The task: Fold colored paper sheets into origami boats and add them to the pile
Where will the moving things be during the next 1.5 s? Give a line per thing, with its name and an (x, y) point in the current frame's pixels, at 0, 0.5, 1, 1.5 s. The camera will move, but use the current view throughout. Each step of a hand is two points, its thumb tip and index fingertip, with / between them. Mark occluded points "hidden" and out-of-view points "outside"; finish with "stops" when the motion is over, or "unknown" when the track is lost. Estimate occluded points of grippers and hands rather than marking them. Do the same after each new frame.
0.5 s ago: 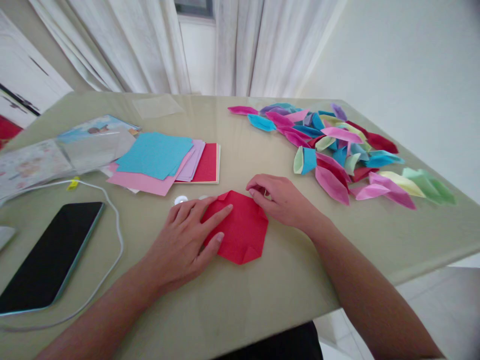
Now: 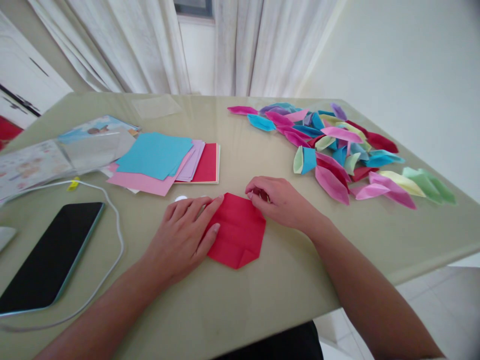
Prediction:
left hand: (215, 225)/(222, 197) (215, 223)/(220, 203) (209, 219)/(216, 202) (203, 214)/(212, 205)
right hand: (253, 195)/(247, 198) (251, 199)/(248, 201) (248, 201)/(245, 202) (249, 205)/(241, 202)

